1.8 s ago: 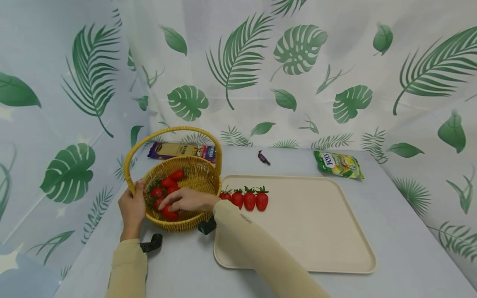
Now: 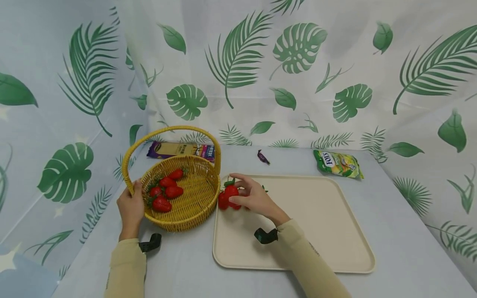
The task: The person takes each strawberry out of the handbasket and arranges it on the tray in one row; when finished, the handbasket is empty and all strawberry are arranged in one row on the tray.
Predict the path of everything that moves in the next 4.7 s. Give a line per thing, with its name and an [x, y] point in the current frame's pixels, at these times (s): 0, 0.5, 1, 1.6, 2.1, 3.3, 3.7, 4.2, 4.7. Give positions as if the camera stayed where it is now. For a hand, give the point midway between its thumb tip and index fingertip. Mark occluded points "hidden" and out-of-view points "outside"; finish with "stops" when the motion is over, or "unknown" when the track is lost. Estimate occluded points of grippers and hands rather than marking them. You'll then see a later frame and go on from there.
red strawberry: [231, 193] [252, 185] [272, 181] [289, 185] [282, 195] [276, 201] stops
right hand: [238, 186] [259, 183] [277, 175] [294, 180] [287, 190] [283, 196] stops

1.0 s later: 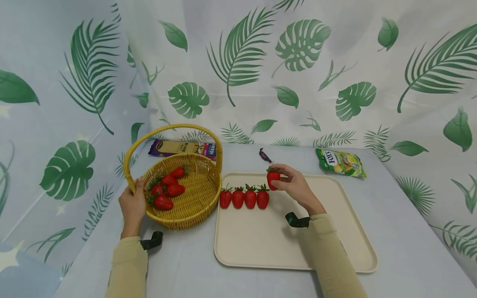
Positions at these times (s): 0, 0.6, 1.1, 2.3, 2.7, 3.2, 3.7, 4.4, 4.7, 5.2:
red strawberry: [274, 180] [291, 184] [284, 194] [278, 200] stops
right hand: [279, 174] [296, 179] [289, 189] [285, 195] [284, 194] [284, 193] [284, 191] [296, 179] [281, 173] [229, 175]

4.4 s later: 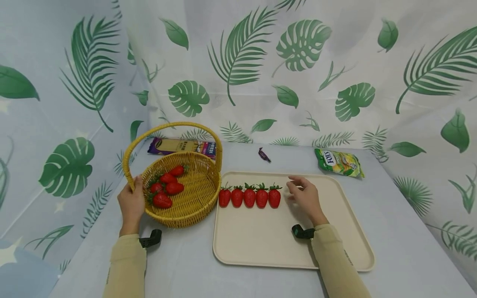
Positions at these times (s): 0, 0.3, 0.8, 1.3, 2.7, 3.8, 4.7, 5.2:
red strawberry: [162, 201] [162, 201] [162, 201] [162, 201] [159, 205] [163, 210] [171, 194] [189, 194]
right hand: [295, 179] [280, 172] [229, 174] [192, 186] [167, 201] [168, 211] [176, 189] [195, 189]

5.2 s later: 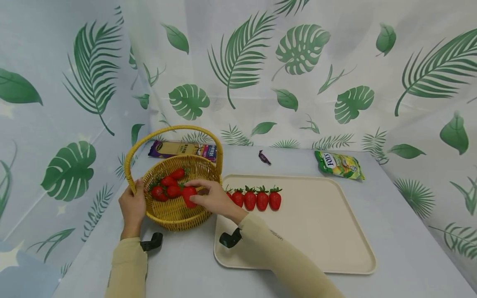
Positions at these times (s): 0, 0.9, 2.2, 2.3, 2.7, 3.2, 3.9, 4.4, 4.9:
red strawberry: [190, 196] [246, 189] [295, 191] [296, 193] [294, 198] [291, 201] stops
right hand: [195, 191] [253, 184] [303, 185] [303, 186] [300, 192] [298, 196] [298, 196] [297, 197] [306, 189]

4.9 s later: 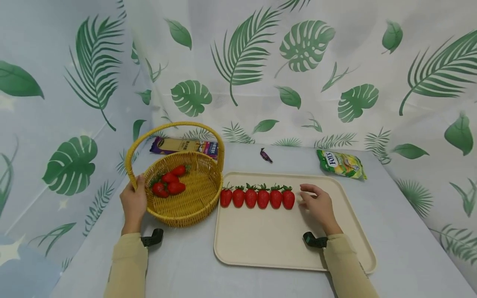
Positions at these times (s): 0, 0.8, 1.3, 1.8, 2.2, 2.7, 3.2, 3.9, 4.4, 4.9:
red strawberry: [176, 188] [176, 188] [176, 188] [176, 188] [176, 188] [176, 188] [176, 189] [171, 201] [168, 212] [170, 212]
right hand: [307, 188] [248, 171] [203, 175] [187, 178] [185, 176] [178, 175] [185, 176] [179, 197] [175, 211] [176, 214]

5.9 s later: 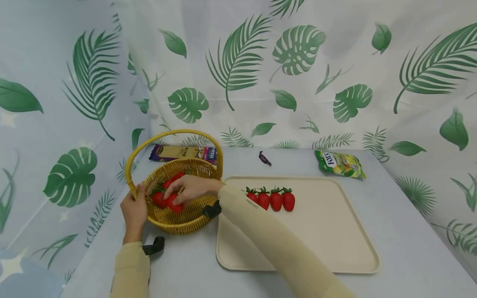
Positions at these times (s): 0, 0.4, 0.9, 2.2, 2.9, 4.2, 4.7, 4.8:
red strawberry: [175, 203] [187, 202] [210, 193] [282, 189] [307, 192] [302, 201] stops
right hand: [178, 201] [191, 199] [215, 188] [289, 183] [314, 186] [311, 195] [313, 194] [316, 192]

